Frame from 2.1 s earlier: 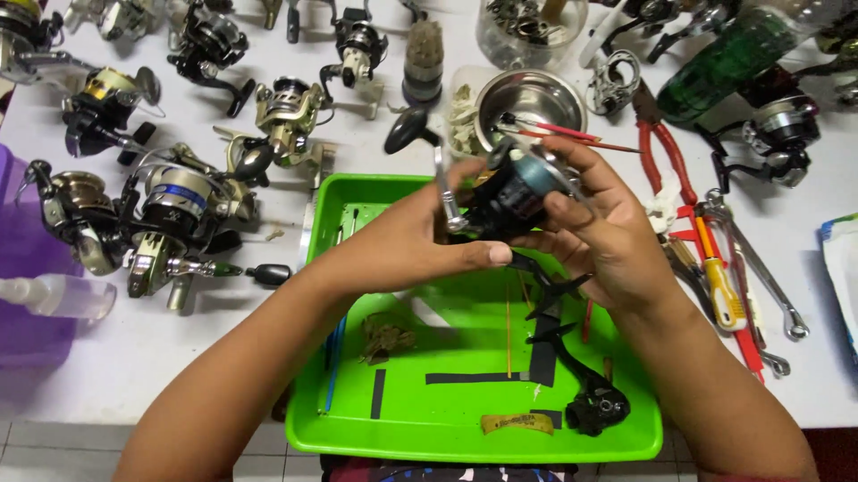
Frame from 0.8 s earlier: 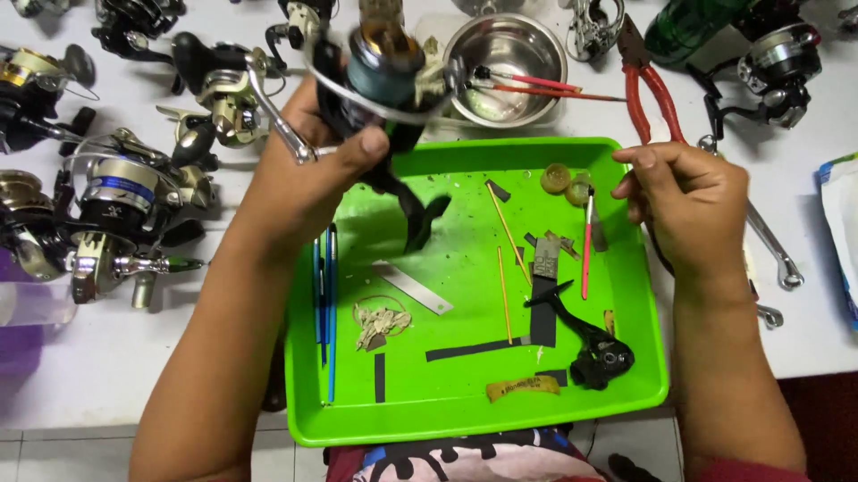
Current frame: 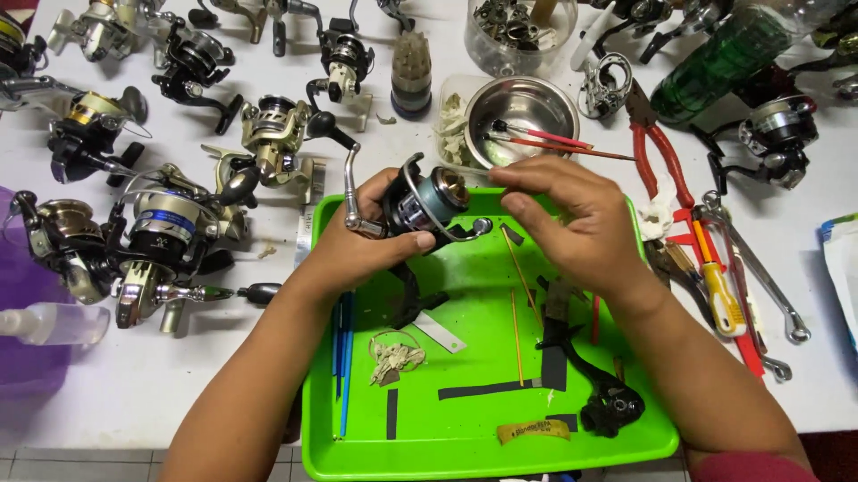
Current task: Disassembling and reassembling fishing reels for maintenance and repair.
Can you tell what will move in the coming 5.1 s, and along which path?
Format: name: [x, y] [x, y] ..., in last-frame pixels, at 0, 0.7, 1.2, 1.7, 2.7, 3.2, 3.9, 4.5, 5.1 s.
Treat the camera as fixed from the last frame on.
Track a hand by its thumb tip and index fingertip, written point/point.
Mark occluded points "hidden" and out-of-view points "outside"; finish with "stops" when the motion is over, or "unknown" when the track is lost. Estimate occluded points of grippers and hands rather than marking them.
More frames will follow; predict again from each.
black spinning reel with teal line: [422, 208] [428, 181] [467, 158] [455, 167] [442, 159] stops
silver crank handle with black knob: [349, 171] [340, 165] [370, 168] [372, 175] stops
left hand: [431, 236]/[428, 188] [399, 193]/[441, 150] [427, 174]/[481, 122] [416, 175]/[468, 147] [405, 162]/[466, 170] [405, 164]/[459, 169] [405, 165]/[458, 158] [415, 166]/[456, 149] [408, 164]/[457, 163]
right hand: [504, 202]/[494, 176] [463, 239]/[460, 221] [481, 222]/[485, 214] [476, 225]/[480, 213] [467, 249]/[459, 241] [468, 249]/[465, 240] [468, 249]/[473, 208] [471, 248]/[472, 233] [480, 260]/[492, 250]

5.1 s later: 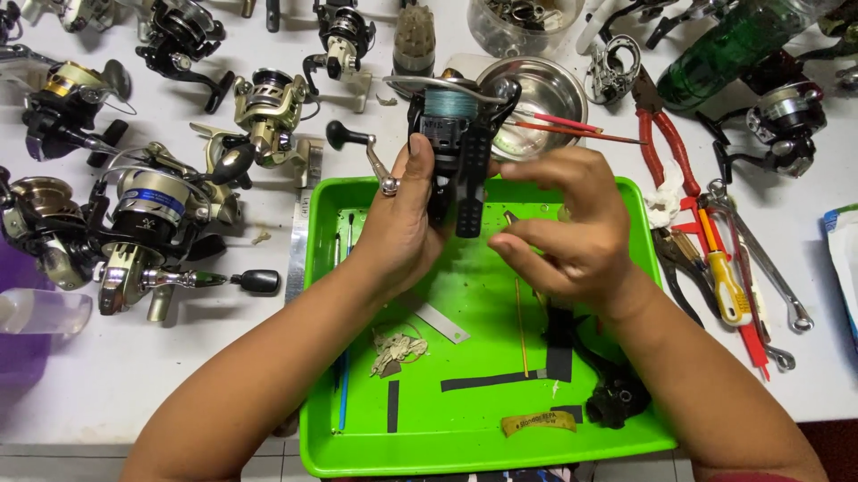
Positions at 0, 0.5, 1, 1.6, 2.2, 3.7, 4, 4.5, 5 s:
black spinning reel with teal line: [453, 142] [452, 142] [418, 120] [393, 193] [409, 216] [390, 195] [382, 195] [400, 201] [431, 124]
silver crank handle with black knob: [371, 154] [372, 155] [335, 121] [319, 161] [327, 182] [320, 175] [310, 179] [325, 183] [354, 95]
small round black screw cap: hidden [479, 191] [445, 167] hidden hidden hidden hidden hidden hidden
left hand: [417, 140]/[466, 142] [416, 145]/[467, 141] [381, 112]/[424, 110] [368, 188]/[395, 170] [385, 216]/[392, 179] [373, 194]/[384, 173] [361, 198]/[368, 168] [380, 201]/[386, 161] [399, 121]/[432, 108]
right hand: [493, 242]/[504, 233] [520, 200]/[512, 202] [635, 170]/[629, 163] [635, 189]/[634, 188] [618, 206]/[622, 205] [633, 198]/[628, 190] [651, 186]/[641, 182] [646, 186]/[634, 180] [630, 191]/[620, 184]

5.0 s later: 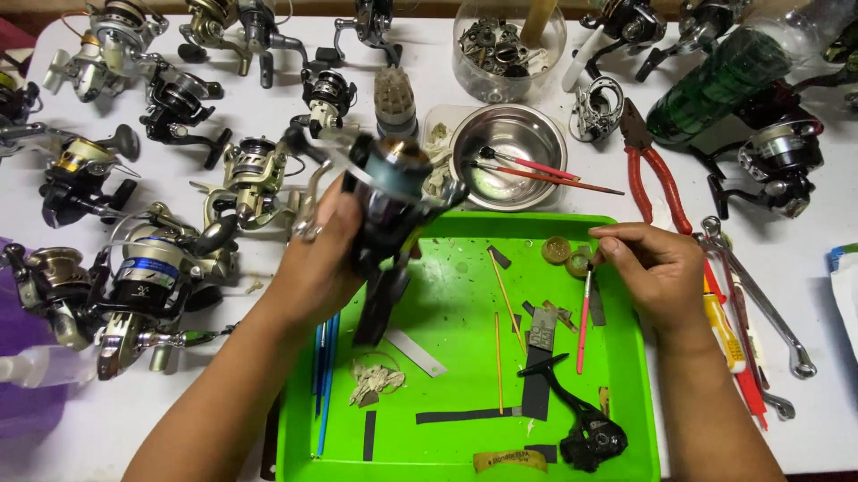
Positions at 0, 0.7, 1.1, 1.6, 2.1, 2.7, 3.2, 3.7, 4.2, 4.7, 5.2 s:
black spinning reel with teal line: [389, 201] [430, 208] [421, 204] [395, 192] [400, 199] [436, 234] [485, 246] [502, 237] [529, 226] [548, 232] [544, 233]
silver crank handle with black knob: [312, 181] [349, 196] [339, 200] [318, 193] [327, 197] [359, 217] [415, 232] [391, 220] [368, 242] [419, 282] [426, 296]
small round black screw cap: hidden hidden hidden [452, 254] [456, 306] [469, 303] stops
left hand: [352, 207]/[394, 180] [389, 215]/[426, 189] [383, 212]/[421, 174] [358, 212]/[392, 168] [363, 209]/[400, 174] [418, 247]/[431, 201] [478, 281]/[471, 200] [455, 289]/[466, 195] [419, 305]/[357, 295] [373, 282]/[388, 270] [384, 250]/[425, 231]
right hand: [604, 241]/[596, 233] [458, 252]/[447, 246] [449, 257]/[450, 235] [454, 270]/[453, 242] [463, 312]/[452, 298] [519, 288]/[514, 211] [491, 265]/[506, 211] [500, 254]/[520, 205] [537, 245]/[562, 205] [562, 246]/[586, 203] [560, 249]/[583, 210]

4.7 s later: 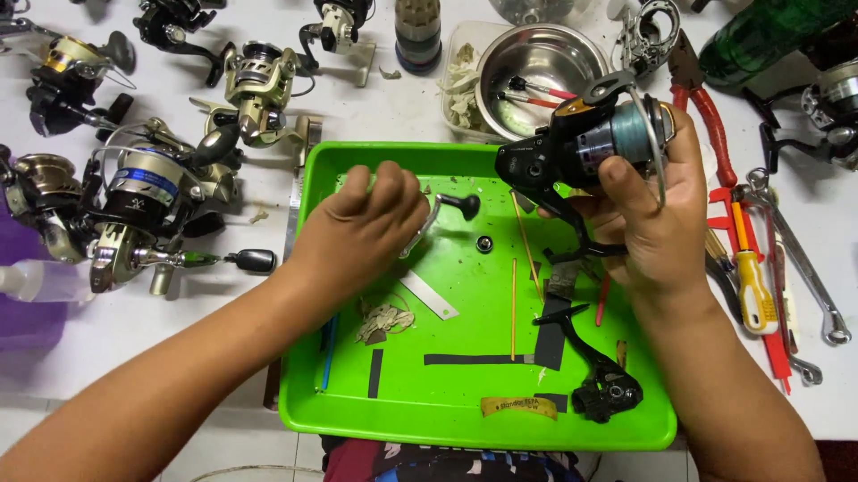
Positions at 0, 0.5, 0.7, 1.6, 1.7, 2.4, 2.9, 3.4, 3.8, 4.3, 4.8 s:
black spinning reel with teal line: [587, 150] [582, 152] [583, 151] [582, 149] [581, 148] [588, 145] [563, 152] [563, 149] [496, 158] [379, 186] [340, 165]
silver crank handle with black knob: [432, 218] [439, 231] [390, 291] stops
left hand: [384, 209]/[401, 196] [397, 174]/[444, 155] [458, 202]/[474, 204] [374, 163]/[448, 281] [344, 147]/[435, 267] [493, 213]/[490, 100] [495, 212]/[509, 122] [415, 146]/[417, 90] [238, 181]/[223, 133] [306, 191]/[295, 121] [295, 162]/[304, 130]
right hand: [606, 159]/[634, 120] [602, 166]/[628, 129] [601, 164]/[630, 131] [602, 157]/[629, 121] [601, 157]/[631, 113] [638, 142]/[593, 120] [594, 154]/[598, 120] [591, 157]/[600, 113] [512, 162]/[529, 103] [374, 184]/[385, 141] [331, 186]/[311, 136]

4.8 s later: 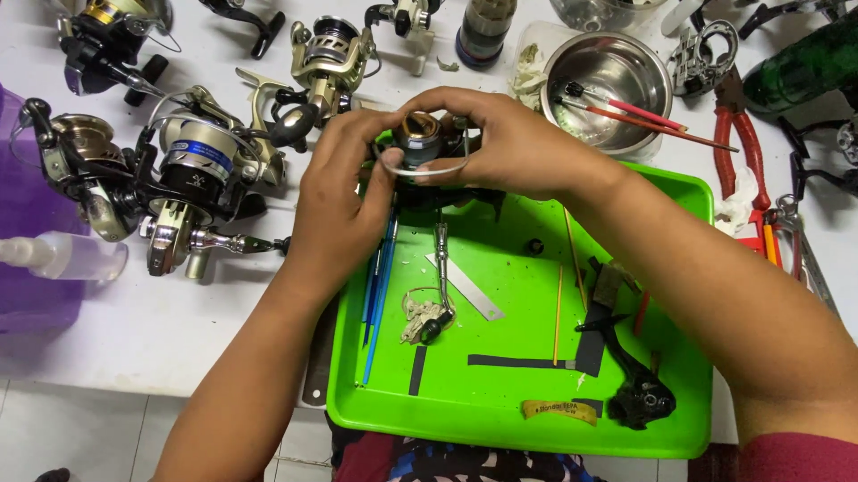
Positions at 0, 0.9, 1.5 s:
black spinning reel with teal line: [429, 158] [580, 292] [455, 419]
silver crank handle with black knob: [442, 278] [444, 306] [443, 201]
left hand: [391, 151]/[399, 117] [461, 264]/[444, 239] [447, 225]/[443, 170]
right hand: [415, 178]/[396, 124] [585, 341]/[567, 246] [487, 414]/[434, 415]

